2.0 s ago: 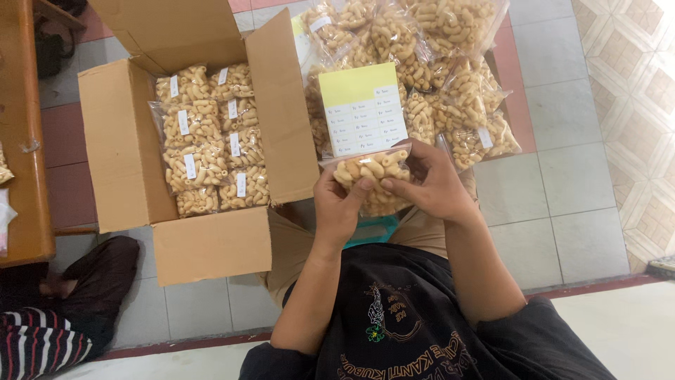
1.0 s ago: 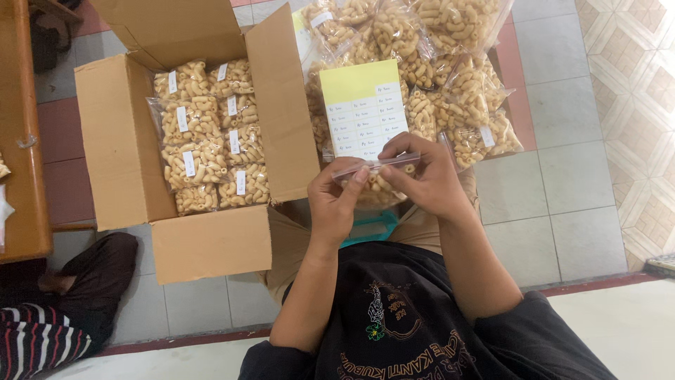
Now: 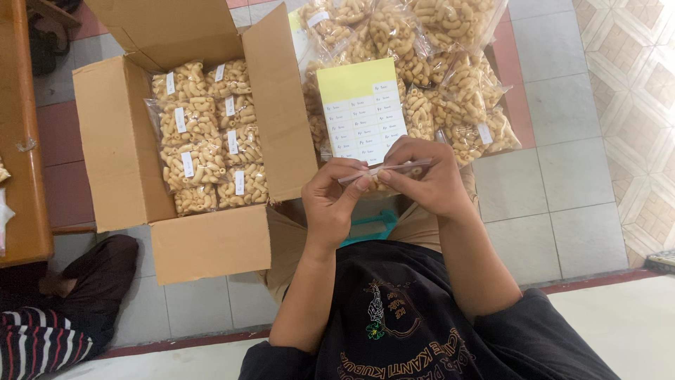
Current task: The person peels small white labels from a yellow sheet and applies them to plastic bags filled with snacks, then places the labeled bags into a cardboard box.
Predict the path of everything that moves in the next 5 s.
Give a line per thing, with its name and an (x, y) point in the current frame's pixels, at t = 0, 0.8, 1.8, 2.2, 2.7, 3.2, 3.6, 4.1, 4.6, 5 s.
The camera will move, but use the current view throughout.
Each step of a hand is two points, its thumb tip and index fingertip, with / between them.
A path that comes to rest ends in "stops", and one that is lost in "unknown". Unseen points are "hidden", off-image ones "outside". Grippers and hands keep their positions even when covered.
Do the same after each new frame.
clear zip bag of macaroni snacks: (381, 186) (371, 182) (370, 182) (369, 183) (379, 171) (430, 107) (445, 83) (447, 89) stops
yellow sheet of white labels: (363, 108) (363, 108) (363, 108) (363, 108) (363, 108) (363, 108) (363, 108) (363, 108) (364, 114) (397, 126)
small white price label: (385, 87) (385, 87) (385, 87) (385, 87) (385, 87) (385, 87) (385, 87) (385, 87) (386, 87) (421, 86)
left hand: (369, 177)/(364, 177) (364, 173)/(354, 178) (346, 175)/(348, 173) (334, 163)/(337, 160) (380, 186)/(360, 149) (372, 165)/(354, 137) (383, 176)/(382, 164) (386, 174)/(384, 165) (383, 172)/(382, 164) (371, 169)/(332, 153)
right hand: (379, 176)/(388, 173) (392, 162)/(400, 156) (414, 145)/(416, 147) (381, 186)/(380, 160) (388, 165)/(394, 136) (433, 123)/(459, 94) (447, 96)/(471, 76) (435, 116)/(440, 116) (403, 147)/(408, 130) (451, 163)/(443, 147)

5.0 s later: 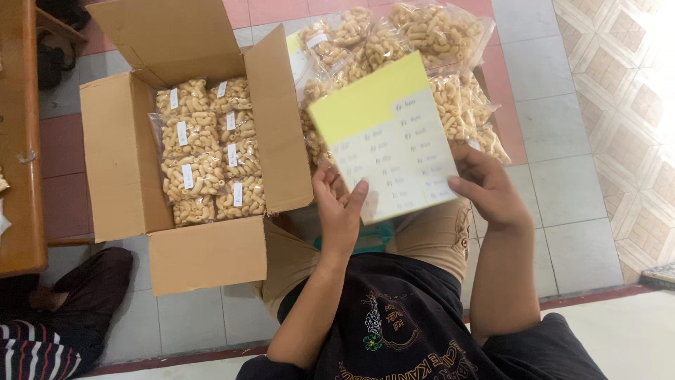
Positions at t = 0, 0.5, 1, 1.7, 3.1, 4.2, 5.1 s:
yellow sheet of white labels: (387, 140) (398, 197) (363, 211) (358, 195) (356, 211) (359, 187) (404, 169)
small white price label: (410, 103) (431, 175) (400, 192) (388, 169) (380, 177) (423, 172) (442, 151)
left hand: (365, 181)/(328, 166) (374, 202)/(377, 197) (335, 248)/(343, 196) (325, 208)/(342, 186) (330, 212)/(348, 197) (321, 198)/(333, 175) (379, 180)/(374, 168)
right hand: (441, 176)/(433, 161) (424, 170)/(420, 158) (393, 188)/(389, 185) (407, 181)/(415, 166) (382, 183)/(381, 181) (444, 165)/(436, 168) (462, 143)/(454, 144)

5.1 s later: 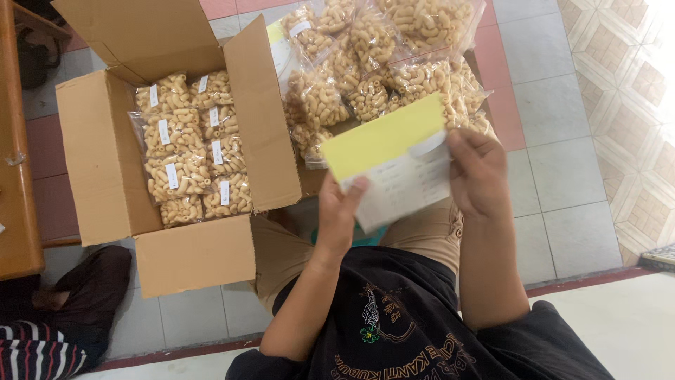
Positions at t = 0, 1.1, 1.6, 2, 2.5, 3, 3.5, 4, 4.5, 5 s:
clear zip bag of macaroni snacks: (424, 82) (424, 82) (425, 95) (421, 98) (383, 115) (357, 138) (353, 141) (351, 142) (363, 147) (362, 147)
yellow sheet of white labels: (391, 163) (342, 95) stops
small white price label: (427, 145) (447, 88) (444, 92) (450, 94) (442, 107) (390, 149) (368, 155) (363, 157) (376, 171) (375, 169)
left hand: (365, 175)/(361, 162) (410, 112)/(390, 94) (427, 108)/(396, 97) (419, 111)/(396, 105) (386, 121)/(375, 108) (352, 154)/(334, 128) (351, 158)/(334, 130) (346, 155)/(334, 129) (358, 165)/(348, 135) (356, 164)/(348, 136)
right hand: (450, 135)/(442, 136) (464, 83)/(460, 85) (461, 86)/(456, 91) (471, 86)/(464, 89) (465, 107)/(461, 112) (397, 163)/(398, 164) (367, 169)/(372, 171) (368, 184)/(369, 172) (391, 151)/(394, 146) (391, 151)/(398, 155)

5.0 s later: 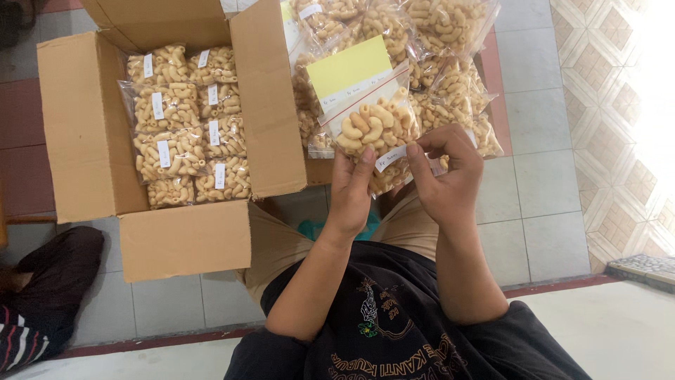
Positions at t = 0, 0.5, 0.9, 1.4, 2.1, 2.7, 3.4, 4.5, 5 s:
clear zip bag of macaroni snacks: (378, 135) (377, 133) (374, 134) (363, 132) (370, 136) (371, 136) (380, 140) (388, 140) (388, 141)
small white price label: (391, 158) (389, 158) (388, 158) (390, 177) (379, 159) (389, 155) (386, 161) (391, 162) (391, 164)
left hand: (370, 152)/(363, 123) (365, 147)/(363, 121) (354, 144)/(353, 116) (340, 141)/(339, 116) (351, 146)/(351, 119) (377, 153)/(356, 122) (375, 155)/(363, 120) (380, 159)/(365, 122) (385, 158)/(369, 125)
right hand: (410, 141)/(416, 146) (410, 142)/(415, 150) (408, 142)/(413, 150) (411, 162)/(417, 173) (402, 144)/(407, 153) (410, 137)/(416, 129) (395, 148)/(400, 131) (402, 152)/(410, 128) (401, 149)/(407, 128)

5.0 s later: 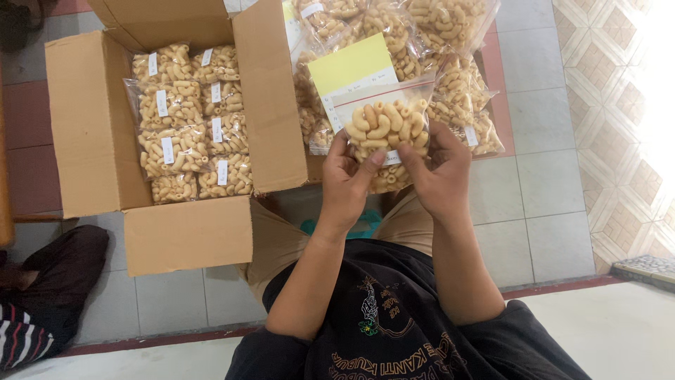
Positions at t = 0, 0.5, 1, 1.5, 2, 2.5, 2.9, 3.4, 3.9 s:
clear zip bag of macaroni snacks: (388, 135) (385, 133) (385, 130) (393, 133) (403, 152) (394, 155) (389, 144) (387, 140) (390, 127)
small white price label: (391, 158) (387, 154) (391, 149) (398, 154) (403, 173) (392, 176) (388, 162) (390, 157) (390, 147)
left hand: (384, 152)/(369, 120) (376, 146)/(365, 121) (383, 154)/(363, 121) (393, 166)/(369, 121) (396, 179)/(385, 130) (383, 153)/(380, 127) (376, 146)/(365, 122) (377, 148)/(372, 120) (392, 168)/(369, 116)
right hand: (400, 144)/(407, 123) (396, 140)/(407, 110) (384, 154)/(406, 111) (396, 150)/(415, 111) (430, 122)/(426, 112) (414, 130)/(416, 117) (393, 156)/(399, 132) (411, 144)/(403, 123) (403, 155)/(420, 108)

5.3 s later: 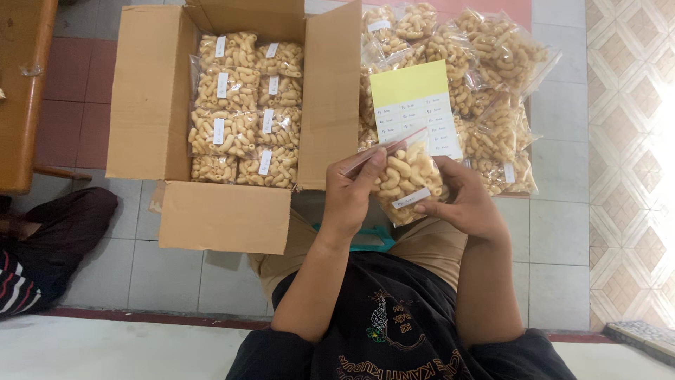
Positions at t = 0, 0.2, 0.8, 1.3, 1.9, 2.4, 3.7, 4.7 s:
clear zip bag of macaroni snacks: (402, 176) (396, 172) (355, 158) (324, 158) (301, 151) (205, 108) (216, 162) (239, 162)
small white price label: (411, 198) (406, 188) (364, 178) (334, 176) (317, 168) (224, 121) (223, 168) (259, 164)
left hand: (388, 145)/(398, 158) (366, 141)/(383, 135) (315, 140)/(329, 131) (283, 140)/(297, 131) (244, 144)/(245, 127) (123, 157)/(124, 144) (205, 168)/(208, 147) (229, 155)/(221, 144)
right hand: (413, 210)/(414, 166) (418, 200)/(420, 162) (402, 169)/(399, 149) (383, 148)/(382, 130) (331, 160)/(322, 119) (234, 118)/(221, 80) (242, 169)/(216, 148) (278, 176)/(260, 151)

